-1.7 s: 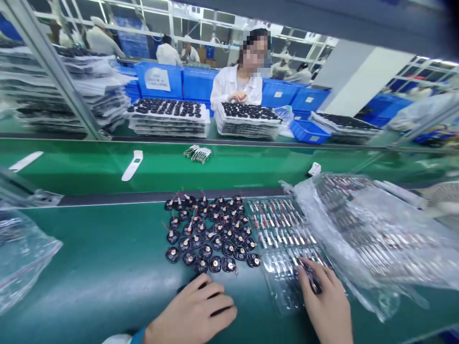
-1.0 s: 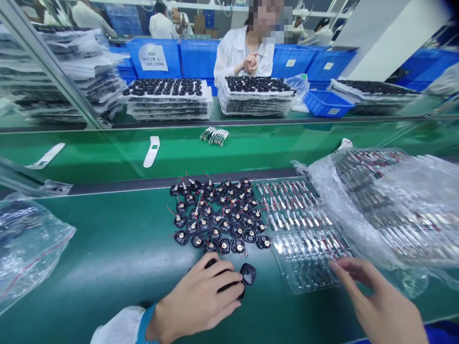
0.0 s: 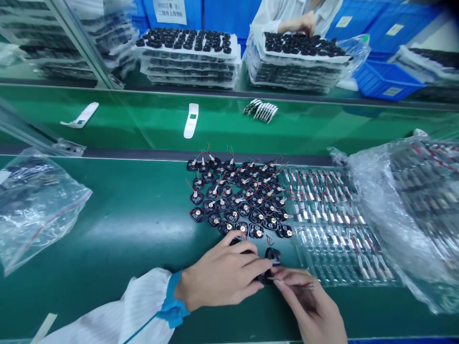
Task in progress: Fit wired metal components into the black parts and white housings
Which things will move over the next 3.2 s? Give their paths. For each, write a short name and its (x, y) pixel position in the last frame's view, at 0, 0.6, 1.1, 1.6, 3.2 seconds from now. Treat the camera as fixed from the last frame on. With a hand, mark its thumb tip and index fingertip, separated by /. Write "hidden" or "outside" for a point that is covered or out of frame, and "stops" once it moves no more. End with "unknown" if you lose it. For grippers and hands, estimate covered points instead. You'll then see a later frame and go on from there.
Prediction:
black plastic part: (273, 256) (273, 256) (286, 272) (297, 286) (302, 284)
black plastic part: (266, 275) (264, 270) (279, 257) (293, 246) (284, 280)
wired metal component: (274, 278) hidden hidden (294, 245) hidden
right hand: (281, 281)/(283, 287) (272, 276)/(267, 275) unknown

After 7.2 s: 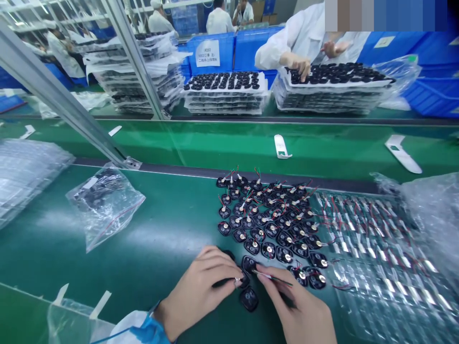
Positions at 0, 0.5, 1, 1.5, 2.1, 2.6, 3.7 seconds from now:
black plastic part: (249, 265) (251, 266) (250, 263) (252, 267) (254, 271) (255, 272) (255, 275)
wired metal component: (264, 274) (259, 274) (255, 270) (252, 269) hidden hidden (259, 280)
left hand: (243, 280)/(249, 280) (237, 281)/(242, 278) (245, 287)/(247, 287) (236, 275)/(239, 279) (235, 276)/(243, 280) (240, 285)/(249, 284) (243, 287)/(243, 289)
right hand: (264, 278)/(261, 276) (258, 276)/(252, 274) (256, 267)/(250, 277) (255, 270)/(246, 273) (267, 283)/(253, 280) (270, 281)/(257, 279) (259, 288)/(263, 293)

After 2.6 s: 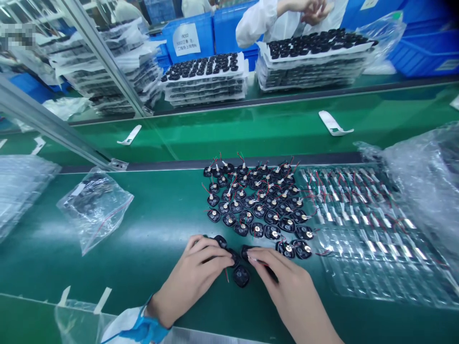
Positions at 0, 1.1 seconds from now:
right hand: (257, 259)/(246, 258) (242, 266)/(250, 270)

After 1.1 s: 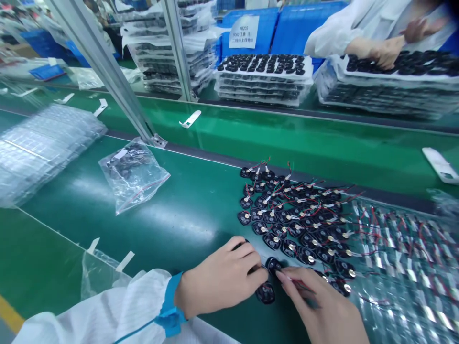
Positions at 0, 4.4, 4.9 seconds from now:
left hand: (260, 274)/(258, 276) (259, 266)/(261, 265) (263, 277)/(269, 275)

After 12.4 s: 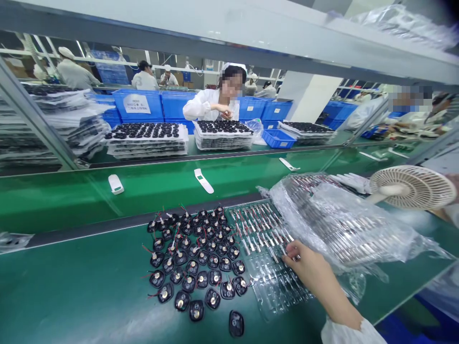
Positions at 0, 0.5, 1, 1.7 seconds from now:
wired metal component: (284, 256) (289, 277) (245, 327) (237, 320)
right hand: (285, 255)/(288, 254) (282, 281)/(285, 282) (246, 325)/(243, 331) (255, 327)/(233, 325)

